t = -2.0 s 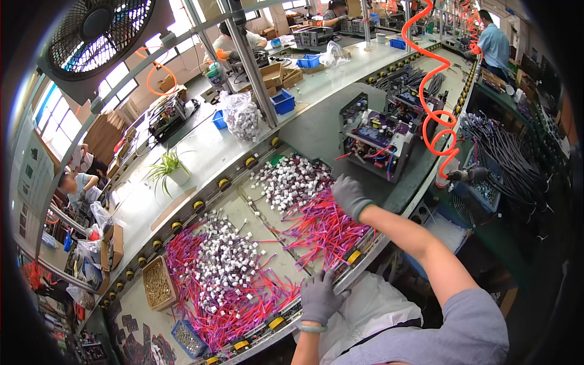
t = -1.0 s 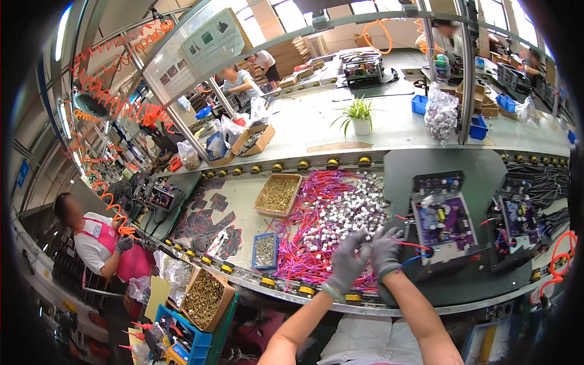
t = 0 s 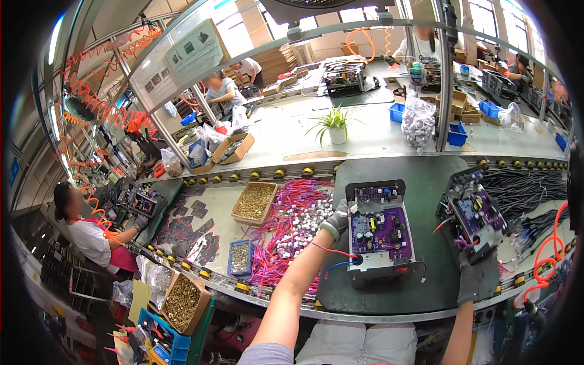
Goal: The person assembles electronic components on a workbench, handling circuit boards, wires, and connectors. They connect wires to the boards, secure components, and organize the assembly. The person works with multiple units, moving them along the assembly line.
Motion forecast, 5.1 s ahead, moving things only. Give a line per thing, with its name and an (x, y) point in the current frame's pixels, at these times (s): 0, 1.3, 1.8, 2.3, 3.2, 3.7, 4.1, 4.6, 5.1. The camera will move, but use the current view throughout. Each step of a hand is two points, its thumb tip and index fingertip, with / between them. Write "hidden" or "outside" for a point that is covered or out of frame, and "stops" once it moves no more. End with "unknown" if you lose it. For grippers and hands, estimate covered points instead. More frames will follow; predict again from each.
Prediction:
open chassis with purple circuit board: (380, 233) (357, 237) (338, 236) (295, 231) (318, 237) (311, 240) stops
open chassis with purple circuit board: (474, 216) (469, 231) (451, 236) (425, 228) stops
red-handled cutting pliers: hidden hidden hidden (479, 280) hidden hidden (430, 305) (406, 307) (307, 286)
left hand: (360, 209)/(364, 205) (325, 267)/(324, 261) (302, 258)/(302, 249) (272, 259)/(276, 252) (291, 267)/(289, 262) (285, 282)/(278, 270) (301, 290)/(304, 283) (296, 281)/(299, 284) (292, 284)/(296, 284)
right hand: (464, 251)/(492, 243) (488, 249)/(492, 244) (470, 260)/(483, 254) (371, 289)/(379, 281) (491, 278)/(493, 274) (496, 260)/(499, 253) (444, 300)/(443, 286) (417, 323)/(415, 304) (316, 300)/(320, 288)

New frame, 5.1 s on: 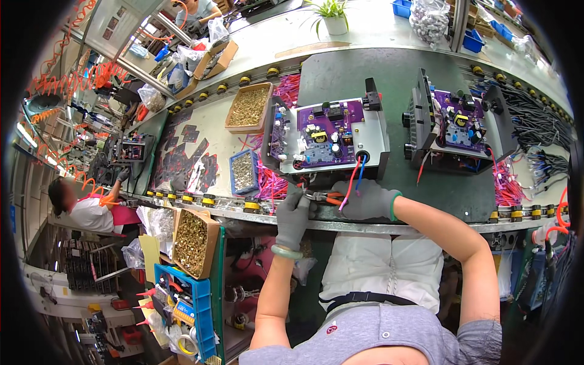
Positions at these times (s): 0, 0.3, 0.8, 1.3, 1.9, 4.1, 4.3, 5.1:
open chassis with purple circuit board: (326, 137) (326, 137) (326, 137) (326, 137) (326, 137) (364, 129) (413, 128) (428, 131)
red-handled cutting pliers: (326, 196) (326, 196) (322, 196) (407, 205) (441, 183) hidden hidden hidden
left hand: (306, 195)/(310, 195) (304, 196)/(307, 195) (300, 196)/(304, 195) (329, 207)/(335, 206) (419, 165)/(422, 150) (336, 184)/(320, 164) (380, 182)/(357, 160) (394, 173)/(385, 155)
right hand: (336, 211)/(338, 197) (333, 210)/(338, 196) (329, 209)/(332, 199) (412, 219)/(407, 205) (429, 192)/(421, 188) unknown

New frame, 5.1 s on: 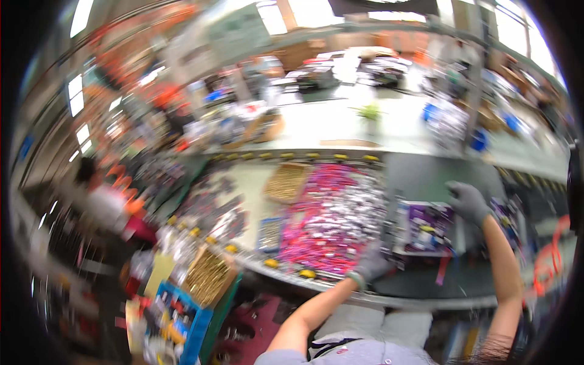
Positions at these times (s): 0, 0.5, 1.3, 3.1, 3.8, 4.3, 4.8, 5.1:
open chassis with purple circuit board: (427, 228) (416, 239) (427, 238) (432, 232) stops
left hand: (394, 259)/(390, 245) (367, 246)/(373, 230) (417, 221)/(419, 211) (415, 216)/(416, 212) (444, 221)/(446, 217) (438, 228)/(437, 221) (417, 215)/(417, 211) (420, 215)/(420, 211)
right hand: (450, 199)/(448, 186) (453, 194)/(456, 195) (444, 207)/(439, 204) (454, 259)/(451, 250) (447, 230)/(448, 225) (448, 229)/(448, 230) (449, 234)/(450, 235) (443, 238)/(443, 236)

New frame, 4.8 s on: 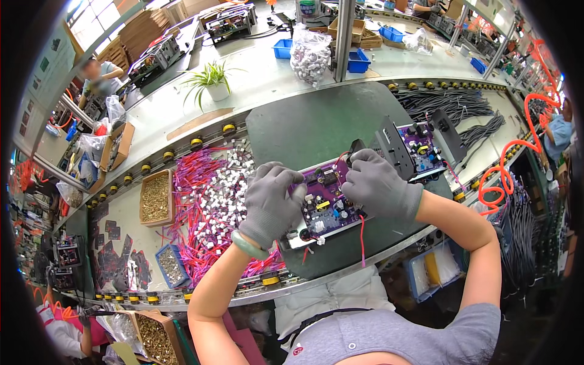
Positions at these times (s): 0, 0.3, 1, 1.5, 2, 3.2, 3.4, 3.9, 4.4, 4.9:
left hand: (302, 186)/(299, 180) (305, 185)/(303, 180) (308, 181)/(303, 169) (364, 180)/(355, 174) (344, 183)/(329, 186) (306, 188)/(304, 183) (309, 187)/(306, 182) (312, 240)/(307, 223) (310, 241)/(303, 221) (308, 238)/(302, 229)
right hand: (353, 191)/(356, 192) (348, 196)/(347, 194) (368, 240)/(361, 238) (362, 186)/(364, 182) (358, 186)/(360, 184) (360, 191)/(362, 190) (363, 190)/(363, 188) (325, 225)/(317, 215) (319, 203)/(316, 197) (340, 220)/(335, 205)

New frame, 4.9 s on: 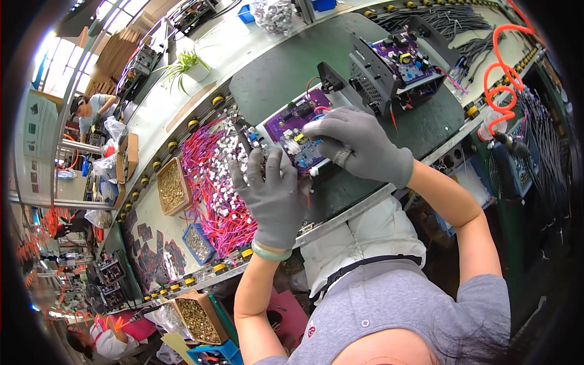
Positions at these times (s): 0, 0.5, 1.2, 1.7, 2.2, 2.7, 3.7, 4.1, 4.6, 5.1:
open chassis with purple circuit board: (299, 132) (311, 135) (298, 116) (307, 124) stops
purple wire with white connectors: hidden hidden (238, 118) (272, 173) (274, 185) (262, 145) (261, 148) (264, 144) stops
left hand: (303, 178)/(291, 170) (286, 161)/(280, 163) (252, 129)/(254, 126) (284, 168)/(279, 169) (290, 178)/(282, 179) (271, 142)/(265, 139) (272, 147)/(271, 146) (273, 143)/(271, 142) (276, 147)/(272, 145) (279, 147)/(272, 144)
right hand: (322, 149)/(309, 133) (335, 92)/(325, 80) (303, 54)/(300, 51) (334, 88)/(327, 81) (291, 161)/(288, 148) (294, 166)/(293, 159) (296, 175)/(298, 172) (293, 176)/(295, 172) (312, 176)/(310, 173) (284, 165)/(293, 152)

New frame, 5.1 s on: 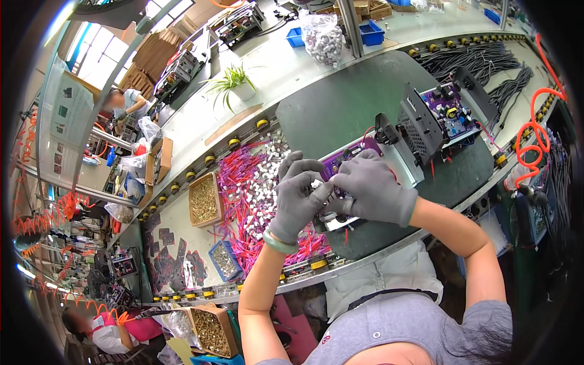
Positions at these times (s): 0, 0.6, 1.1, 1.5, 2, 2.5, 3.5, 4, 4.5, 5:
purple wire with white connectors: (317, 184) (323, 188) (329, 183) (320, 190) (316, 196) hidden hidden hidden hidden hidden
left hand: (331, 188)/(323, 184) (321, 189)/(325, 181) (329, 187)/(332, 177) (317, 191)/(315, 183) (312, 198)/(313, 185) (312, 206)/(313, 181) (314, 205)/(310, 179) (317, 196)/(308, 175) (347, 193)/(344, 182) (312, 196)/(299, 178)
right hand: (333, 205)/(343, 194) (338, 205)/(342, 198) (338, 199)/(341, 193) (336, 196)/(338, 188) (327, 199)/(325, 192) (337, 185)/(337, 182) (328, 188)/(331, 185) (351, 173)/(327, 177) (355, 161)/(322, 170) (321, 194)/(317, 195)

